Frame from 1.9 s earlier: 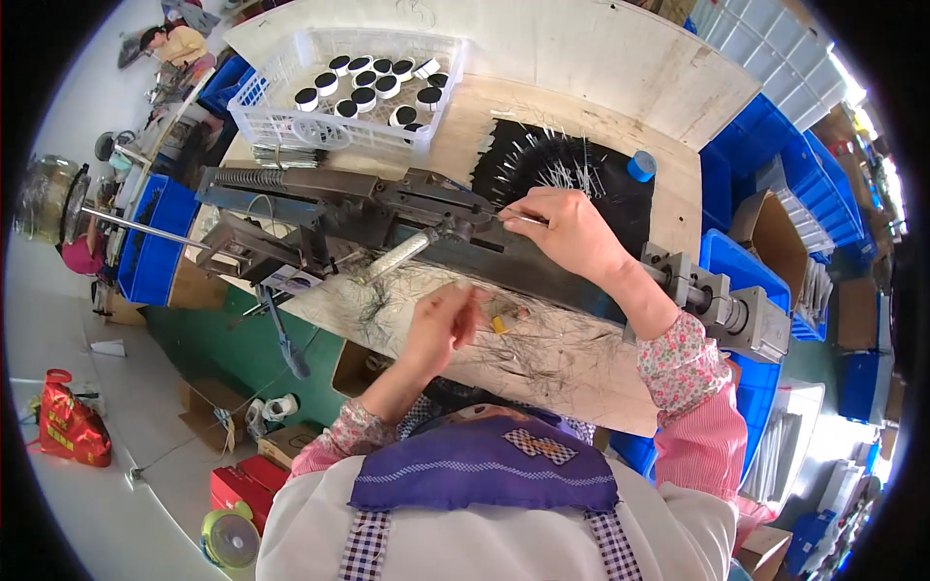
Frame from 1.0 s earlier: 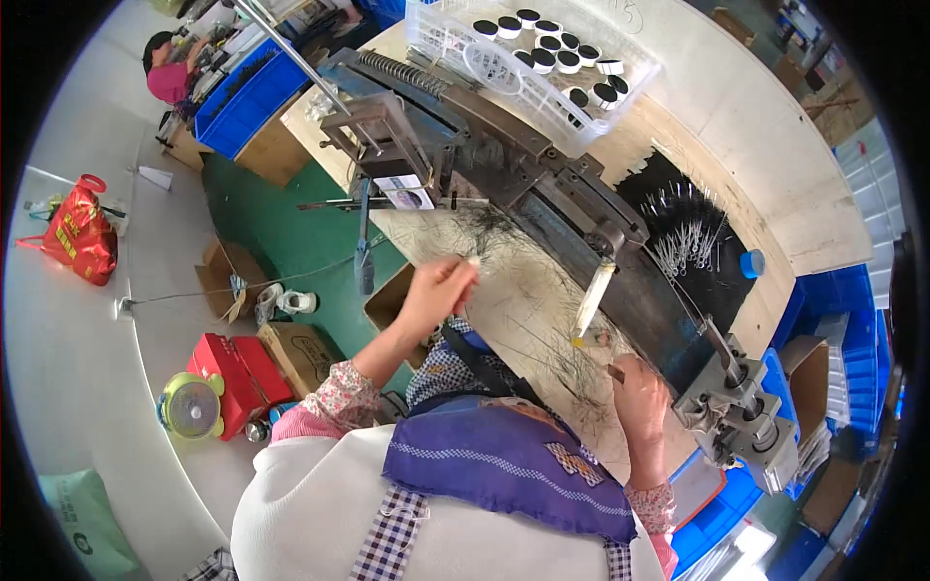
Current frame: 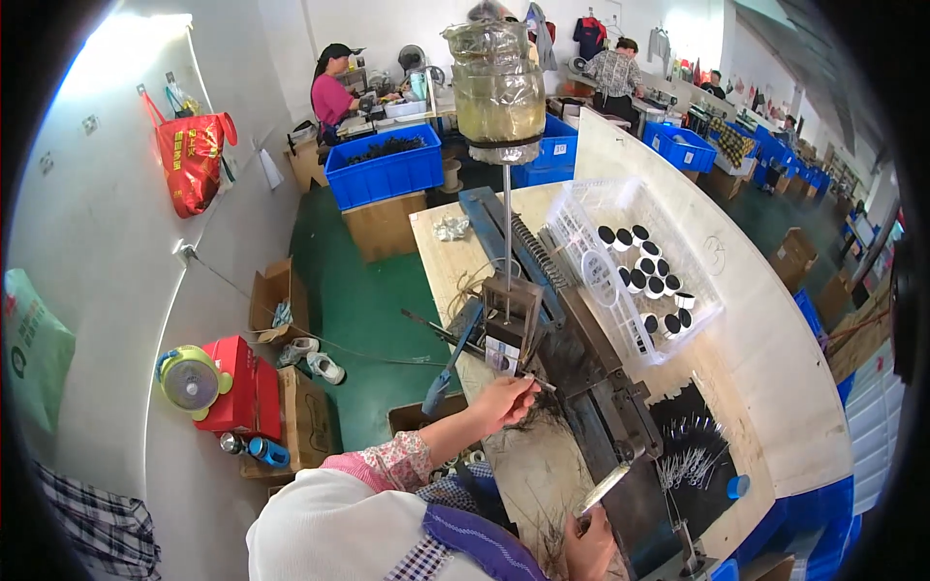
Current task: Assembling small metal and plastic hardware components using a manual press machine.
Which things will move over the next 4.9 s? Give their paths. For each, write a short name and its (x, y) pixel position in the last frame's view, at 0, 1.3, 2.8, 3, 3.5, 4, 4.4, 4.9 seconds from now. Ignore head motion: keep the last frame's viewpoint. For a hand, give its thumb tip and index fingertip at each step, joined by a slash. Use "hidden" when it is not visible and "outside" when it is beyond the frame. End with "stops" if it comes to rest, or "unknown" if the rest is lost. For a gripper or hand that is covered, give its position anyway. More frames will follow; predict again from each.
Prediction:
yellow bristle holder: hidden hidden (682, 535) (670, 466) (668, 484) (668, 481) (662, 474) (664, 460)
flat metal comb strip: hidden hidden hidden hidden (698, 473) (685, 484) (667, 470) (657, 472)
left hand: (530, 375)/(536, 391) (663, 499)/(650, 517) (658, 476)/(651, 493) (663, 478)/(656, 495) (657, 469)/(650, 492) (641, 449)/(676, 488) (644, 439)/(675, 478) (637, 434)/(667, 473)
right hand: (571, 520)/(588, 513) (629, 513)/(638, 511) (680, 538)/(684, 533) (683, 477)/(681, 467) (677, 478)/(671, 472) (686, 507)/(695, 472) (678, 484)/(677, 475) (676, 487)/(674, 478)

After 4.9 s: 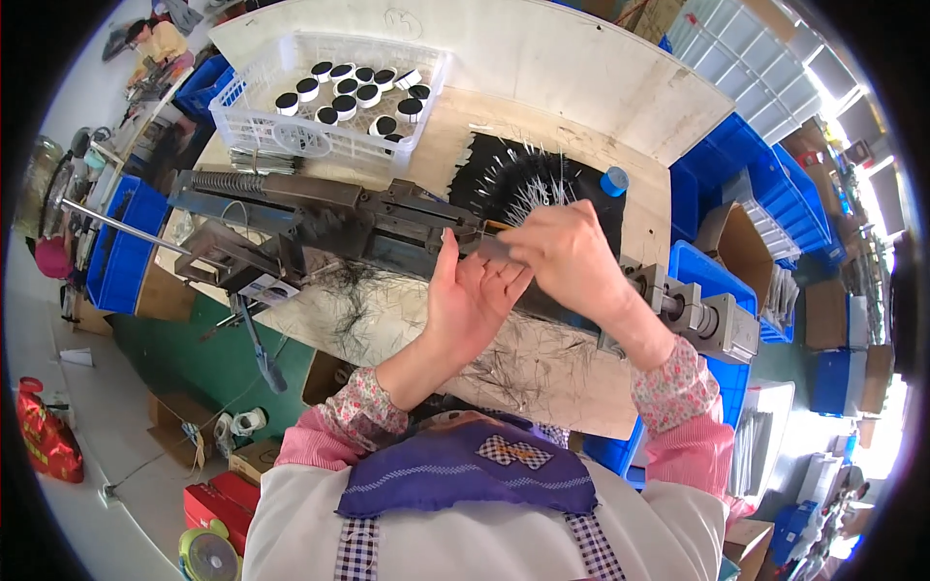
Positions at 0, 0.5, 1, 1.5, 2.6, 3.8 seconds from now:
yellow bristle holder: (494, 231) (504, 243) (504, 243) (510, 239) (535, 284) (518, 301)
flat metal comb strip: (497, 248) (518, 235) (514, 234) (533, 196) hidden hidden
metal wire brush stem: (525, 250) (525, 250) (525, 250) (525, 250) (525, 250) (551, 267)
left hand: (443, 233)/(516, 237) (438, 234)/(510, 235) (438, 240)/(506, 237) (443, 236)/(511, 233) (544, 304)/(556, 294) (465, 346)/(473, 343)
right hand: (533, 244)/(522, 239) (538, 240)/(528, 233) (537, 229)/(528, 214) (552, 223)/(548, 206) (542, 378)/(539, 369) (599, 276)/(589, 270)

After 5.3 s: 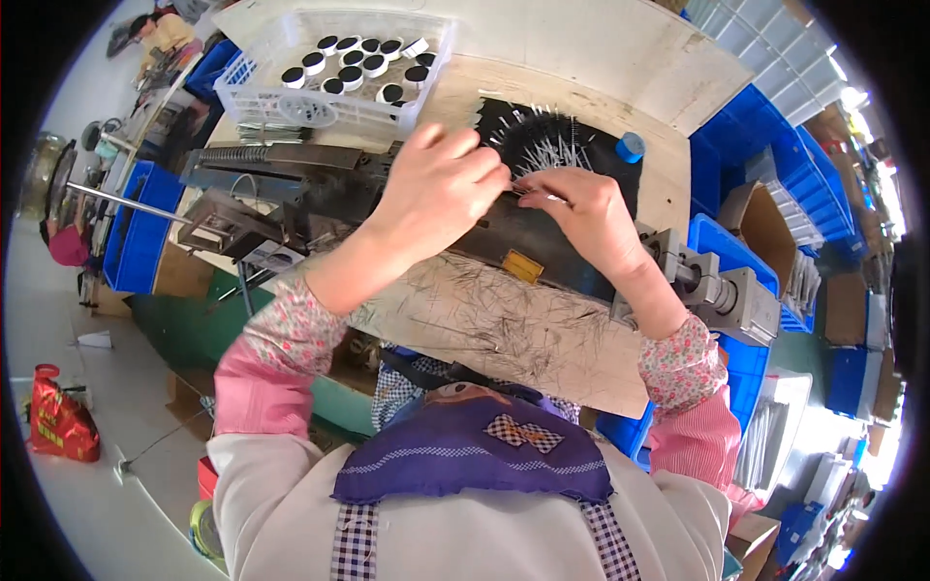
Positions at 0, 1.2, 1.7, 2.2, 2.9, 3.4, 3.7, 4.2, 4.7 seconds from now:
yellow bristle holder: (523, 266) (530, 268) (551, 260) (535, 239) (507, 205) (531, 208) (530, 213) (519, 205) (510, 204)
flat metal comb strip: (535, 192) (541, 262) (562, 257) hidden hidden (551, 185) (557, 188) (541, 191) (524, 195)
blue dispenser lever: hidden (263, 345) (288, 336) stops
metal wire brush stem: (514, 190) (524, 211) (524, 211) (524, 211) (521, 207) (533, 211) (532, 217) (521, 212) (521, 212)
left hand: (484, 187)/(492, 178) (249, 334)/(227, 328) (326, 241)/(351, 249) (528, 250)/(535, 277) (516, 208)/(527, 230) (513, 210)/(527, 232) (509, 208)/(523, 233) (474, 188)/(547, 203) (442, 200)/(519, 201)
right hand: (533, 202)/(530, 189) (540, 264)/(546, 254) (560, 257)/(566, 249) (550, 260)/(557, 251) (546, 191)/(534, 181) (537, 203)/(529, 195) (539, 206)/(533, 202) (549, 194)/(542, 185) (543, 199)/(536, 188)

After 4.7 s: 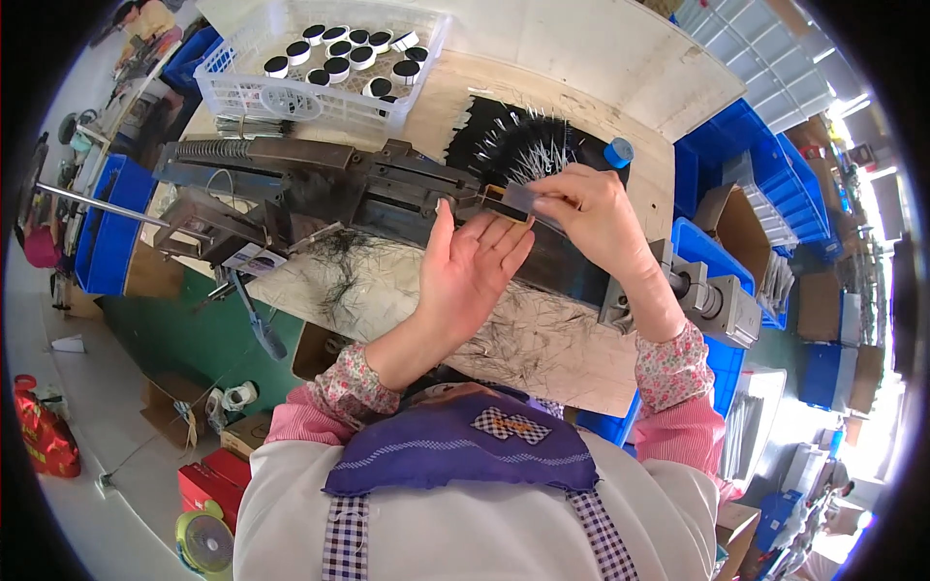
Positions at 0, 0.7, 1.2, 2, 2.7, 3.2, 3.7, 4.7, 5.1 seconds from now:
yellow bristle holder: (506, 206) (492, 194) (520, 217) (523, 209) (525, 203) (527, 205) (547, 252) (464, 323) (464, 323)
flat metal comb strip: (522, 198) (497, 204) (518, 207) (494, 211) hidden hidden hidden hidden (573, 385)
left hand: (438, 200)/(515, 204) (435, 194)/(514, 200) (442, 204)/(510, 201) (445, 201)/(513, 201) (449, 199)/(516, 196) (458, 197)/(515, 197) (540, 269)/(549, 261) (417, 334)/(422, 301) (484, 373)/(499, 341)
right hand: (541, 202)/(535, 191) (528, 210)/(518, 201) (538, 213)/(532, 199) (517, 211)/(507, 197) (568, 219)/(566, 182) (565, 242)/(558, 196) (500, 356)/(505, 336) (493, 357)/(504, 348) (564, 357)/(572, 352)

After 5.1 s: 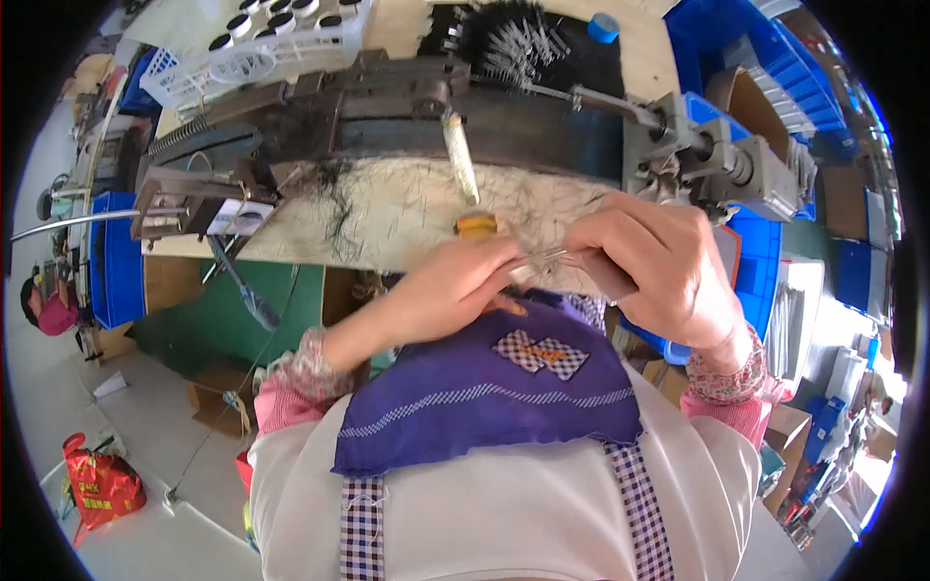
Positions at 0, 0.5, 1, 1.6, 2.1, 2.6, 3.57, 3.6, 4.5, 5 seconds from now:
yellow bristle holder: (475, 225) (475, 225) (475, 225) (475, 225) (475, 225) (475, 225) (647, 190) (650, 171) (501, 85) (490, 84)
flat metal comb strip: (607, 273) (544, 109) outside (556, 75) (507, 77) hidden hidden hidden hidden (499, 70)
white-wrapped clamp lever: (461, 157) (461, 157) (461, 157) (414, 142) (368, 131) (441, 156) stops
metal wire brush stem: (535, 87) (522, 84) outside hidden hidden hidden hidden hidden hidden hidden
metal wire brush stem: (543, 257) (428, 68) (570, 139) (499, 73) (471, 90) (522, 88) (518, 89) (520, 85) (500, 77) (500, 77)
left hand: (506, 276)/(516, 237) (447, 126)/(465, 156) (536, 161)/(539, 171) (475, 97)/(475, 88) (356, 102)/(410, 126) (361, 189)/(376, 201) (534, 95)/(545, 120) (524, 92)/(537, 116) (456, 74)/(536, 81) (414, 98)/(495, 88)
right hand: (592, 241)/(600, 234) (561, 107)/(554, 97) (561, 15)/(583, 24) (521, 86)/(517, 76) (490, 91)/(487, 88) (509, 204)/(495, 196) (661, 177)/(665, 176) (661, 153)/(662, 148) (522, 58)/(512, 42) (532, 75)/(518, 65)

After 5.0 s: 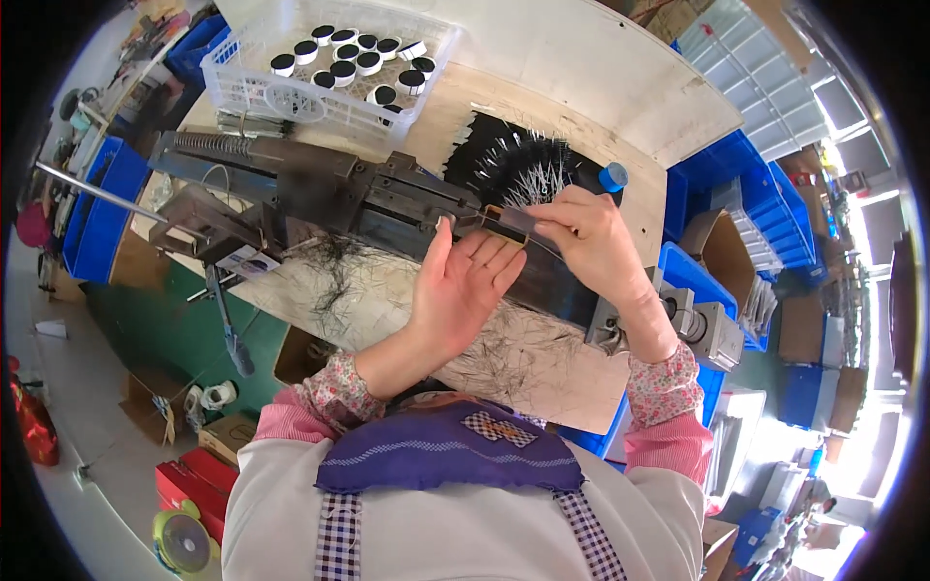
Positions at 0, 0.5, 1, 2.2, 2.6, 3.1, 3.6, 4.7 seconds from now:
yellow bristle holder: (504, 225) (504, 226) (501, 221) (522, 249) (522, 249) (522, 249) (522, 249) hidden
flat metal comb strip: (519, 221) (521, 220) (525, 209) (552, 282) stops
loose black bristle scraps: (511, 356) (511, 356) (511, 356) (511, 356) (496, 359) (326, 295) (309, 292) hidden
left hand: (438, 218)/(506, 227) (445, 205)/(514, 219) (427, 206)/(503, 215) (317, 365)/(320, 348) (248, 279)/(231, 265) (315, 258)/(311, 253) (277, 261)/(273, 242) (254, 383)/(247, 368)
right hand: (541, 224)/(533, 212) (546, 226)/(532, 217) (541, 238)/(541, 198) (523, 360)/(553, 313) (530, 392)/(576, 352) (350, 322)/(361, 256) (326, 305)/(331, 245) (407, 379)/(399, 330)

